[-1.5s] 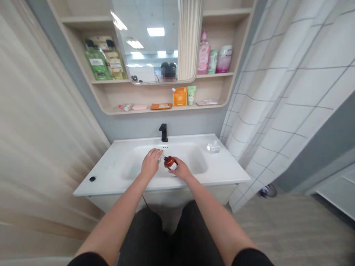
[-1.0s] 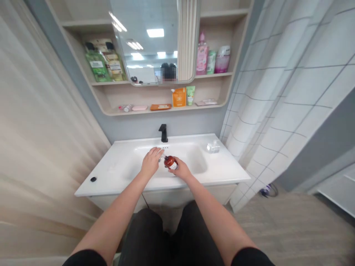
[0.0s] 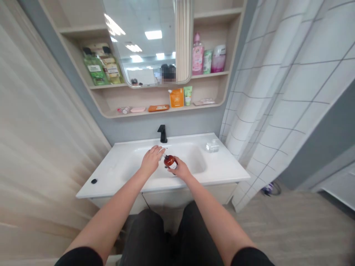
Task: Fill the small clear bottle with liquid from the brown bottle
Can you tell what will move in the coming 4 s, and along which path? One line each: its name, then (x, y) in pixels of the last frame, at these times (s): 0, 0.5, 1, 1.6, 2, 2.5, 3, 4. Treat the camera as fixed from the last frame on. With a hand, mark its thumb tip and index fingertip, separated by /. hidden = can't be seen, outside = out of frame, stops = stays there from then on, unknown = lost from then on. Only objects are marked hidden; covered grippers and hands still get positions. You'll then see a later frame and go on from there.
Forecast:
left hand: (156, 157)/(165, 150) (159, 155)/(167, 149) (159, 155)/(168, 149) (161, 154)/(170, 149) (163, 153)/(171, 150) (165, 153)/(172, 150) stops

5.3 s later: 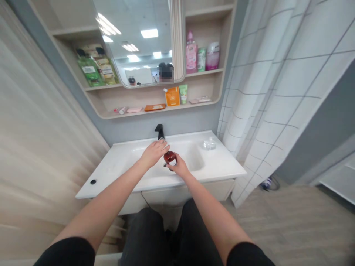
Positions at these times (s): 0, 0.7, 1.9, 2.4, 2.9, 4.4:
brown bottle with white label: (171, 159) (170, 161) (173, 159) (212, 151) (216, 152) (216, 152)
small clear bottle: hidden (140, 162) (100, 164) (101, 164) (113, 155) (165, 165)
left hand: (161, 151)/(169, 147) (145, 164)/(137, 159) (106, 165)/(97, 166) (108, 167)/(100, 167) (118, 158)/(109, 153) (131, 161)/(129, 159)
right hand: (167, 165)/(171, 153) (167, 166)/(171, 154) (168, 164)/(174, 153) (207, 153)/(215, 146) (215, 152)/(224, 147) (163, 172)/(167, 161)

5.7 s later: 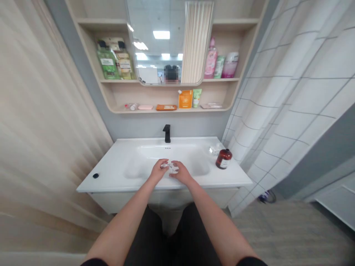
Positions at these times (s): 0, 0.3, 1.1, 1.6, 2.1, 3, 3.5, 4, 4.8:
small clear bottle: (173, 168) (173, 169) (172, 170) (173, 169) (173, 170) (170, 168) (123, 156) (115, 154) (117, 156)
white pump cap: (165, 165) (165, 166) (165, 168) (166, 167) (166, 167) (169, 163) (122, 153) (114, 151) hidden
left hand: (168, 168)/(169, 161) (169, 167)/(168, 166) (166, 171)/(169, 165) (167, 170)/(168, 165) (168, 170)/(168, 167) (170, 171)/(169, 163) (128, 155)/(121, 155) (123, 153)/(111, 153) (162, 173)/(160, 173)
right hand: (170, 176)/(170, 163) (170, 176)/(171, 163) (170, 177)/(170, 164) (171, 177)/(170, 164) (171, 177)/(170, 164) (169, 173)/(171, 161) (171, 170)/(172, 162) (172, 170)/(172, 163) (188, 154)/(187, 152)

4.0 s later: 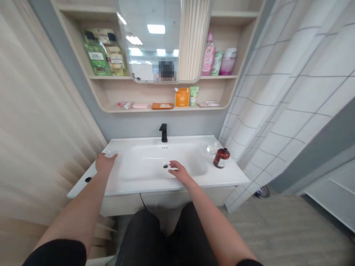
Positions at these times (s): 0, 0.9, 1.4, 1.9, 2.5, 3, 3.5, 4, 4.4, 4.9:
square clear bottle: (212, 149) (212, 149) (212, 149) (194, 160) (166, 175) (168, 174) (170, 176) stops
left hand: (117, 155)/(105, 154) (159, 175)/(157, 174) (159, 174)/(156, 175) (159, 174)/(156, 175) (170, 182)/(168, 165) (169, 182)/(167, 166) (170, 171)/(171, 169) (172, 174)/(169, 168) stops
right hand: (169, 171)/(170, 163) (185, 154)/(184, 152) (213, 144)/(213, 142) unknown

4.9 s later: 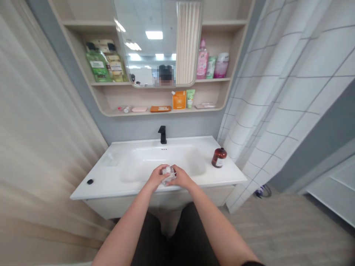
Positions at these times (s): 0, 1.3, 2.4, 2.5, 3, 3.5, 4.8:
white pump cap: (167, 170) (167, 170) (167, 169) (167, 169) (163, 162) (160, 163) (101, 181)
left hand: (170, 174)/(168, 169) (170, 174)/(167, 168) (170, 173)/(168, 169) (169, 171)/(167, 168) (163, 166)/(165, 162) (161, 166)/(161, 163) (107, 178)/(99, 178)

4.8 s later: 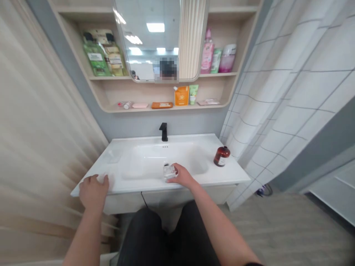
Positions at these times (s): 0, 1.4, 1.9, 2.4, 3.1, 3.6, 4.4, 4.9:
brown bottle with white label: (222, 156) (222, 156) (222, 156) (184, 159) (173, 164) stops
square clear bottle: (170, 172) (159, 164) (158, 164) (157, 162) (158, 158) (159, 157) stops
left hand: (107, 176)/(100, 175) (163, 168)/(157, 162) (162, 168)/(157, 162) (160, 166)/(154, 159) (162, 163)/(156, 153) (161, 163)/(158, 151) (160, 162)/(163, 151) (160, 162)/(164, 150)
right hand: (167, 182)/(171, 170) (187, 169)/(190, 167) (214, 159)/(226, 154) (179, 164)/(185, 156) (171, 172)/(173, 160) stops

